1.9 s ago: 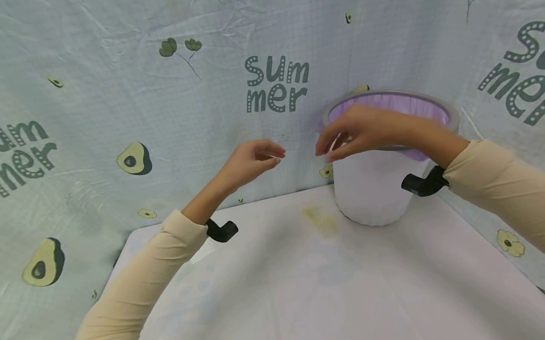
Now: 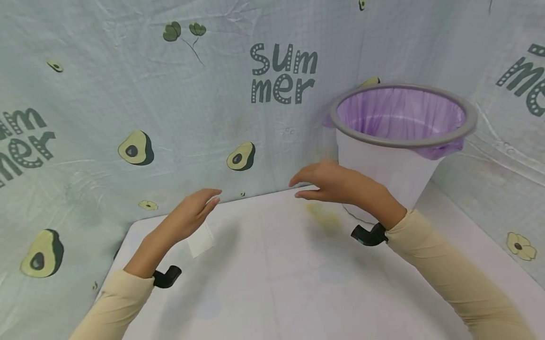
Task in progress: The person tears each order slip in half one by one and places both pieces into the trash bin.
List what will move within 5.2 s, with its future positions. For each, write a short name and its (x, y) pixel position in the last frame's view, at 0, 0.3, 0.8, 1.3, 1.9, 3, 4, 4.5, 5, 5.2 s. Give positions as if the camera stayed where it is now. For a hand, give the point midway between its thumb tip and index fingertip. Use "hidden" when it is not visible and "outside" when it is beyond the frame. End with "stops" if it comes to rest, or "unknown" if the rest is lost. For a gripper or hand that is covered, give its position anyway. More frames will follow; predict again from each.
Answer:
left hand: (216, 197) (206, 208) (190, 221) (179, 231) (179, 237) (176, 246) (187, 225) (187, 228) (191, 229) (191, 232)
right hand: (290, 194) (278, 206) (256, 215) (240, 224) (224, 233) (205, 250) (208, 249) (209, 245) stops

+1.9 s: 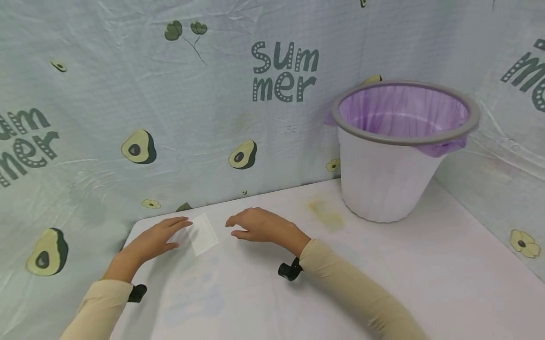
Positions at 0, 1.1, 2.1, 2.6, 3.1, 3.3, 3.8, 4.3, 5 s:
white paper order slip: (202, 234) (202, 234) (202, 229) (200, 228) (202, 228) (204, 231) (214, 232) (222, 231) (229, 228)
left hand: (181, 236) (179, 244) (189, 224) (189, 227) (193, 228) (193, 231) (199, 224) (209, 217) (219, 217)
right hand: (226, 232) (208, 249) (211, 248) (211, 244) (212, 244) (212, 244) (203, 230) (219, 217) (230, 218)

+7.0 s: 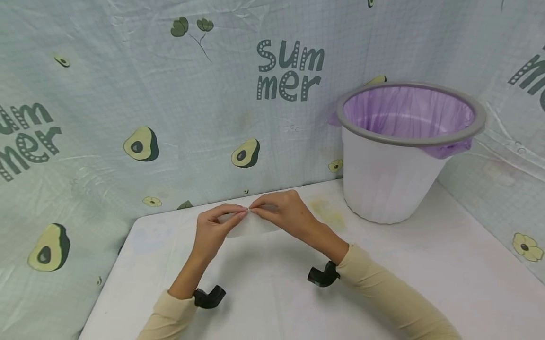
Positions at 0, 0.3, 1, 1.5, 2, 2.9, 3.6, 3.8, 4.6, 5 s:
white paper order slip: (250, 224) (257, 217) (265, 210) (273, 206) (282, 198) (294, 194) (303, 191) (309, 188) (321, 178) (327, 176)
left hand: (243, 213) (249, 208) (257, 199) (266, 194) (274, 188) (285, 179) (296, 175) (302, 171) (311, 159) (318, 157)
right hand: (249, 211) (254, 206) (262, 198) (271, 193) (281, 186) (292, 177) (301, 174) (307, 171) (319, 159) (326, 158)

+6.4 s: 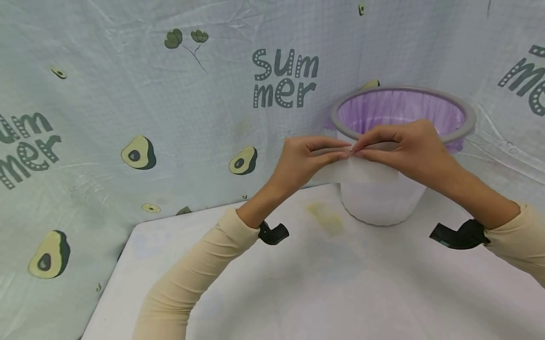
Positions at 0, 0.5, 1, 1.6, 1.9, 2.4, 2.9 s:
white paper order slip: (353, 170) (368, 163) (387, 147) (391, 121) (393, 111) (398, 93) hidden
left hand: (345, 152) (359, 145) (376, 125) (375, 102) (378, 91) (375, 72) unknown
right hand: (354, 154) (372, 147) (396, 127) (408, 100) (412, 92) (421, 75) unknown

